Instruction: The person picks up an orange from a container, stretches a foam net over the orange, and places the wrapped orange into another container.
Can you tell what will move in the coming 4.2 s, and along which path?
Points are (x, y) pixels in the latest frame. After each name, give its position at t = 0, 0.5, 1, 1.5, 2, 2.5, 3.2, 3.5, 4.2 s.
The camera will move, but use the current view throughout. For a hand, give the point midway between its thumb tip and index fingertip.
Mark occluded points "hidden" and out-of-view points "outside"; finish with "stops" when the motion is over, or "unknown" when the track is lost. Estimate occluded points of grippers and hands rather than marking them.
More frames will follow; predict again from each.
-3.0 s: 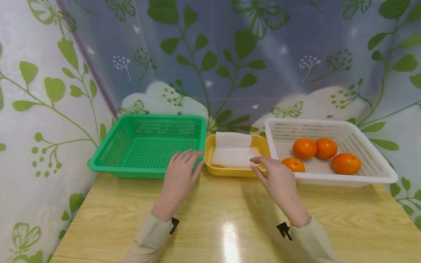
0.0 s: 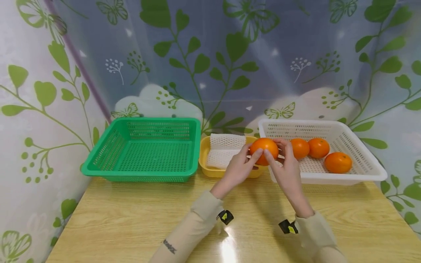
orange: (264, 151) (253, 153) (247, 157) (238, 166) (230, 178) (227, 187) (227, 194) (226, 197) (226, 199)
left hand: (258, 147) (249, 148) (246, 154) (237, 162) (228, 174) (226, 183) (227, 190) stops
right hand: (266, 144) (258, 147) (249, 152) (239, 161) (230, 174) (226, 183) (225, 188) (225, 189) (228, 187)

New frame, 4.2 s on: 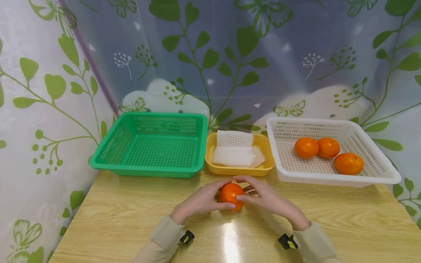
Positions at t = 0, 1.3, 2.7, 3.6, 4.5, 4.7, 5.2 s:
white foam net: (234, 156) (231, 156) (236, 144) (242, 148) (236, 157) (236, 162) (238, 168)
left hand: (234, 189) (232, 190) (232, 188) (226, 165) (222, 160) (222, 160) (231, 161)
right hand: (234, 185) (234, 157) (246, 148) (246, 156) (238, 166) stops

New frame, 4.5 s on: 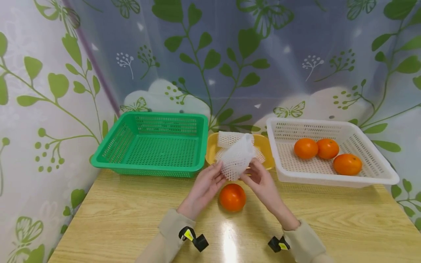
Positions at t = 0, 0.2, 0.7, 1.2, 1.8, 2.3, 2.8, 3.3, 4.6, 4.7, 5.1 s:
white foam net: (237, 157) (236, 161) (239, 168) (235, 171) (235, 177) (233, 186) (232, 191) stops
left hand: (223, 160) (223, 159) (231, 160) (234, 167) (228, 166) (224, 173) (222, 179) (221, 181) (219, 176) stops
right hand: (238, 165) (239, 163) (238, 165) (240, 163) (244, 167) (244, 175) (243, 180) (242, 182) (240, 180) (238, 182) (235, 182)

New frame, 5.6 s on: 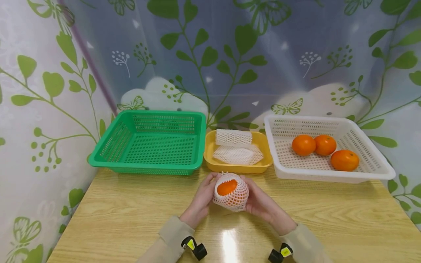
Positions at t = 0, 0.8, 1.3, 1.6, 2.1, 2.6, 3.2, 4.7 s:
orange: (230, 191) (228, 186) (229, 188) (228, 187) (227, 182) (230, 179) (234, 174) (194, 142)
white foam net: (231, 192) (228, 187) (230, 188) (229, 189) (227, 184) (230, 181) (234, 176) (195, 143)
left hand: (222, 174) (220, 168) (224, 171) (225, 170) (223, 168) (222, 166) (229, 164) (195, 135)
right hand: (235, 177) (237, 174) (241, 175) (239, 178) (240, 169) (232, 176) (240, 166) (258, 147)

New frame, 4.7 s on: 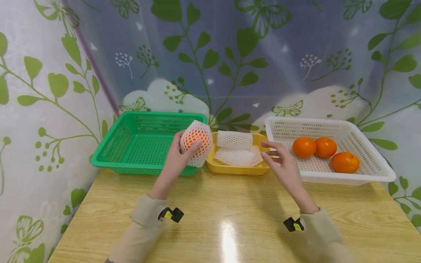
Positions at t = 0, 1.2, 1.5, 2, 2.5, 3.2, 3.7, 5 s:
orange: (195, 142) (187, 152) (186, 152) stops
orange: (304, 147) (302, 146) (303, 149) (303, 148) (295, 140) (261, 145) (249, 148) (233, 185)
white foam net: (197, 143) (188, 152) (188, 152) stops
left hand: (197, 136) (187, 145) (187, 144) (186, 136) (197, 125) (235, 138) (246, 146) (235, 181)
right hand: (259, 148) (297, 143) (298, 146) (297, 145) (291, 137) (263, 140) (253, 143) (234, 180)

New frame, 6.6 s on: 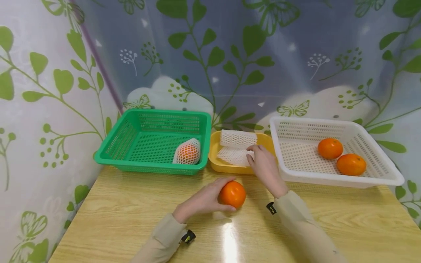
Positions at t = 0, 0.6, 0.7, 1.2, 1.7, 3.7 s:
white foam net: (238, 156) (235, 156) (235, 155) (234, 155) (235, 153) (226, 163)
white foam net: (238, 139) (238, 138) (239, 137) (233, 136) (230, 133) (225, 133)

